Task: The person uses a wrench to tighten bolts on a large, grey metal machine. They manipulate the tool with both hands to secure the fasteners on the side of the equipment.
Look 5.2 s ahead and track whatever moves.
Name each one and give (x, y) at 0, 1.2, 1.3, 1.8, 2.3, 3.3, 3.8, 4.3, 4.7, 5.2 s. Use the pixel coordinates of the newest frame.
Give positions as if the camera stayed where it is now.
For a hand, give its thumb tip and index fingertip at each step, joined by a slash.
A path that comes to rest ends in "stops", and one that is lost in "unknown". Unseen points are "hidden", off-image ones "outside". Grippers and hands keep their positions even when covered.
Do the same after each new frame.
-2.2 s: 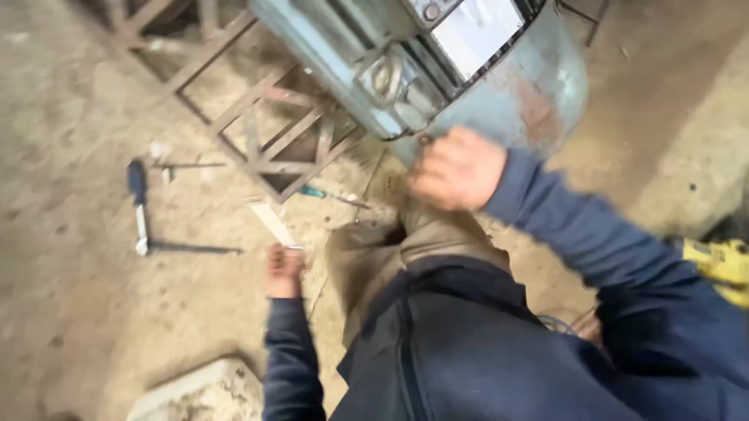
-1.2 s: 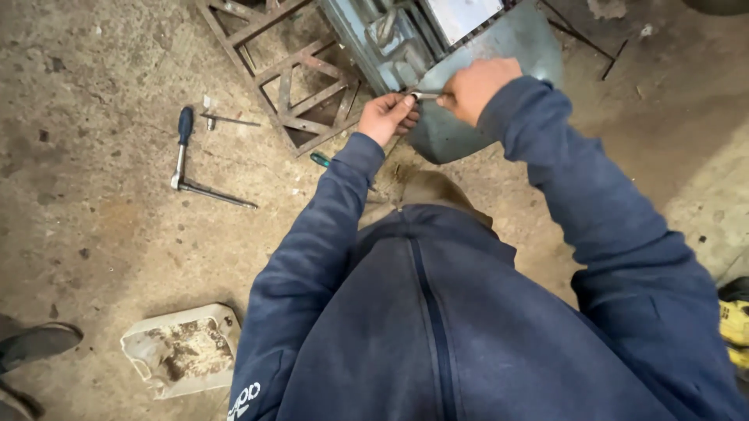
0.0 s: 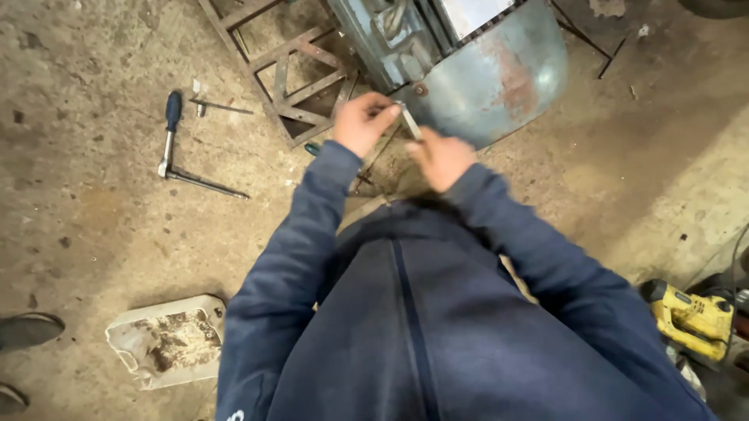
silver ring wrench: (412, 124) (431, 120) (422, 119) (442, 119) (449, 97) (418, 118) (456, 107) (454, 98) (441, 120) (415, 119)
small metal bolt: (420, 89) (430, 96) (430, 95) (432, 89) (432, 95) (429, 98) (437, 91) (437, 93) (440, 98) (428, 97)
left hand: (397, 110)/(394, 107) (426, 99)/(418, 102) (426, 100)/(416, 101) (423, 110)/(424, 113) (431, 96)/(434, 111) (426, 102)/(416, 99) (437, 102)/(437, 107) (434, 96)/(437, 107) (437, 98)/(427, 99) (423, 103)/(416, 101)
right hand: (410, 145)/(418, 138) (429, 131)/(420, 137) (413, 123)/(402, 135) (440, 137)/(449, 141) (452, 100)/(473, 100) (415, 121)/(394, 126) (455, 117)/(477, 116) (455, 108)/(475, 115) (441, 131)/(427, 135) (403, 130)/(390, 136)

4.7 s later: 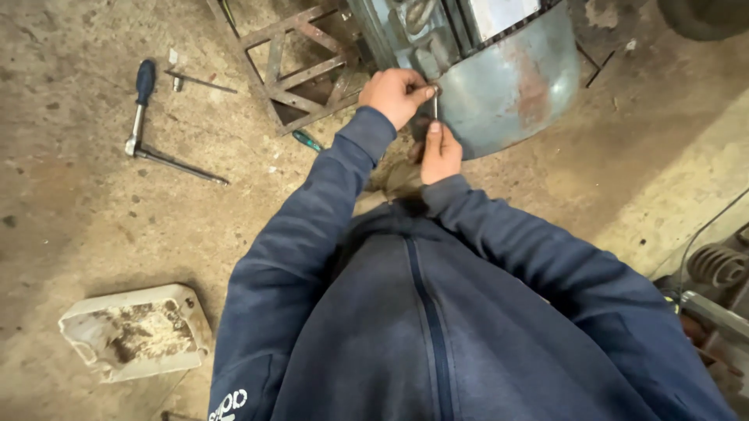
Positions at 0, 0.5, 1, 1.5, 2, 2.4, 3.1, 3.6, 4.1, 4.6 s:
silver ring wrench: (435, 112) (408, 110) (443, 103) (445, 86) (441, 118) (405, 106) (443, 87) (429, 52) (453, 141) (399, 144)
small metal bolt: (435, 89) (421, 87) (422, 82) (425, 86) (427, 87) (426, 87) (416, 80) (409, 82) (402, 85) (395, 86)
left hand: (433, 88)/(422, 89) (419, 93)/(411, 91) (418, 89)/(419, 91) (423, 94)/(422, 104) (425, 92)/(420, 98) (426, 89)/(414, 84) (413, 85)/(406, 81) (408, 92)/(402, 76) (415, 87)/(401, 83) (396, 84)/(391, 95)
right hand: (435, 124)/(419, 127) (394, 120)/(379, 126) (441, 129)/(464, 124) (452, 87)/(482, 78) (443, 142)/(440, 146) (370, 125)/(364, 117) (463, 96)/(471, 85) (421, 48)/(427, 37) (460, 177)/(456, 152) (404, 179)/(403, 167)

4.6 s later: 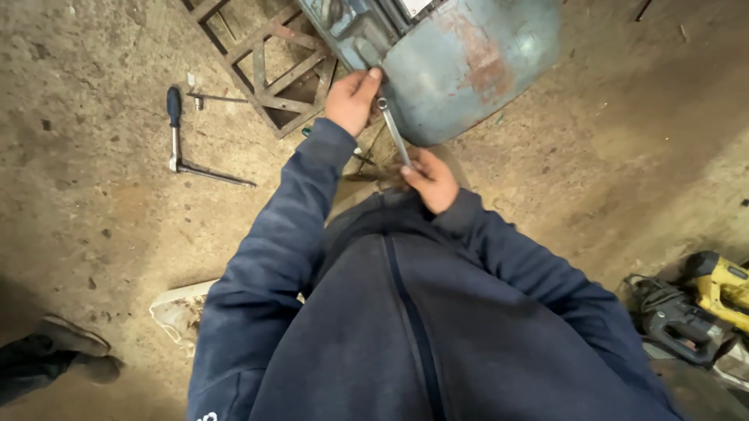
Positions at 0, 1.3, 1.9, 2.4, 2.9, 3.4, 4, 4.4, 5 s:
silver ring wrench: (396, 134) (397, 112) (378, 70) (387, 128) (378, 122) (370, 118) (401, 123) (354, 76) (383, 137)
small metal bolt: (379, 74) (371, 87) (376, 91) (377, 82) (378, 87) stops
left hand: (375, 72)/(376, 84) (369, 92)/(369, 95) (381, 102)/(370, 83) (367, 94)/(365, 74) (367, 90)/(365, 77) (372, 92)/(368, 78) (376, 94)/(371, 84) (371, 109)/(363, 88) (367, 105)/(370, 92)
right hand: (405, 172)/(404, 158) (411, 131)/(409, 107) (371, 36)/(376, 25) (397, 163)/(399, 144) (371, 155)/(372, 155) (358, 152)/(355, 149) (410, 152)/(415, 146) (328, 60)/(343, 49) (387, 170)/(388, 146)

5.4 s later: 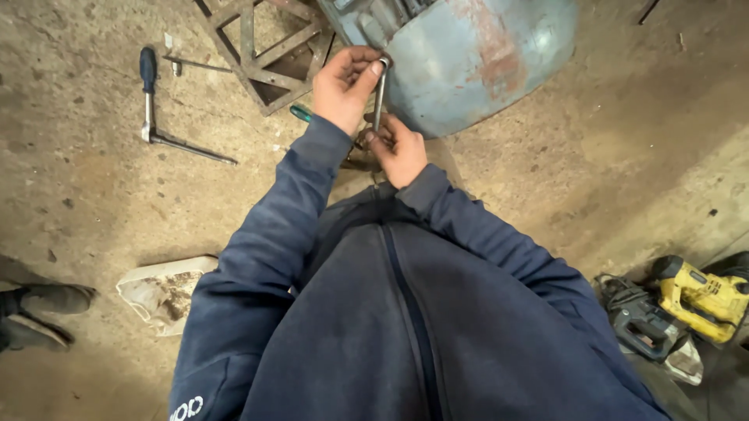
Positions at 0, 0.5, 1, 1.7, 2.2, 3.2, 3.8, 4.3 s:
silver ring wrench: (379, 99) (405, 103) (375, 31) (450, 165) (445, 170) (482, 158) (472, 150) (475, 154)
left hand: (377, 67)/(376, 55) (386, 66)/(381, 61) (389, 74)/(379, 51) (394, 70)/(379, 65) (400, 60)/(407, 79) (499, 23)/(496, 20) outside outside/(501, 4)
right hand: (370, 136)/(373, 120) (412, 145)/(411, 131) unknown

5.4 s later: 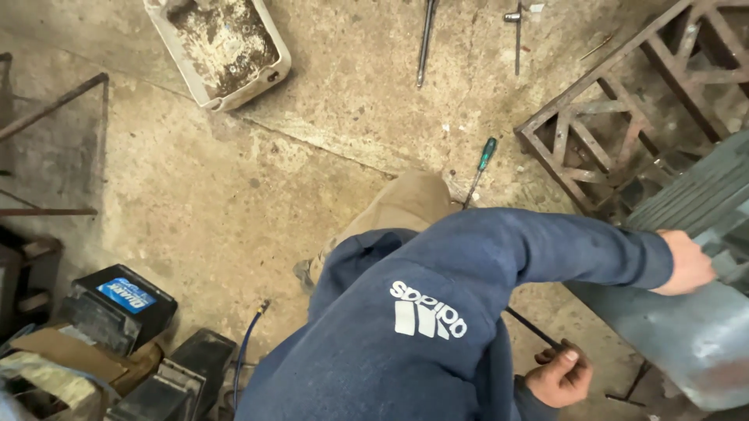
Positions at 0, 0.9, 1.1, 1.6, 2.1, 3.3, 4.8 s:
silver ring wrench: (534, 329) (542, 338) (546, 336) (535, 336) (522, 303) (531, 293) (523, 290)
small metal bolt: hidden hidden hidden hidden hidden outside (727, 197)
left hand: (699, 284)/(694, 273) outside outside outside outside outside (737, 181)/(711, 200)
right hand: (572, 350)/(564, 345) (559, 344)/(555, 338) (559, 340)/(555, 335) (550, 338)/(546, 333) (550, 326)/(547, 319) (548, 305)/(546, 300) (544, 302)/(540, 297)

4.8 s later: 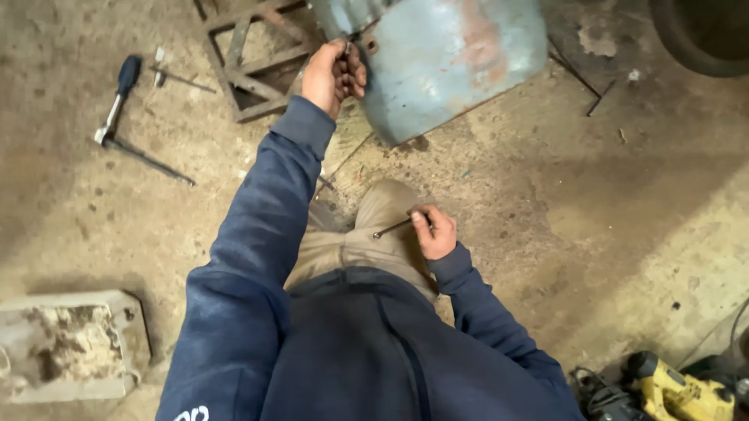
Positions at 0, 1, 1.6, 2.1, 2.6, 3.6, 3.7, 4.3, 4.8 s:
silver ring wrench: (398, 226) (386, 121) (366, 153) (343, 190) (358, 201) (357, 236) (385, 226) (425, 229) (387, 219)
small metal bolt: (348, 48) (294, 277) (294, 266) (333, 207) (334, 216) hidden hidden hidden (341, 204)
left hand: (333, 40)/(350, 59) (298, 283)/(294, 277) (300, 265)/(301, 260) (335, 211)/(333, 207) (333, 220)/(332, 215) (305, 232)/(305, 226) (292, 220)/(292, 216) (325, 182)/(327, 170) (337, 208)/(336, 200)
right hand: (415, 212)/(413, 211) (375, 118)/(376, 115) (378, 131)/(386, 126) (336, 198)/(337, 193) (344, 211)/(343, 206) (345, 246)/(340, 226) (377, 236)/(377, 220) (415, 231)/(419, 226) (372, 220)/(378, 213)

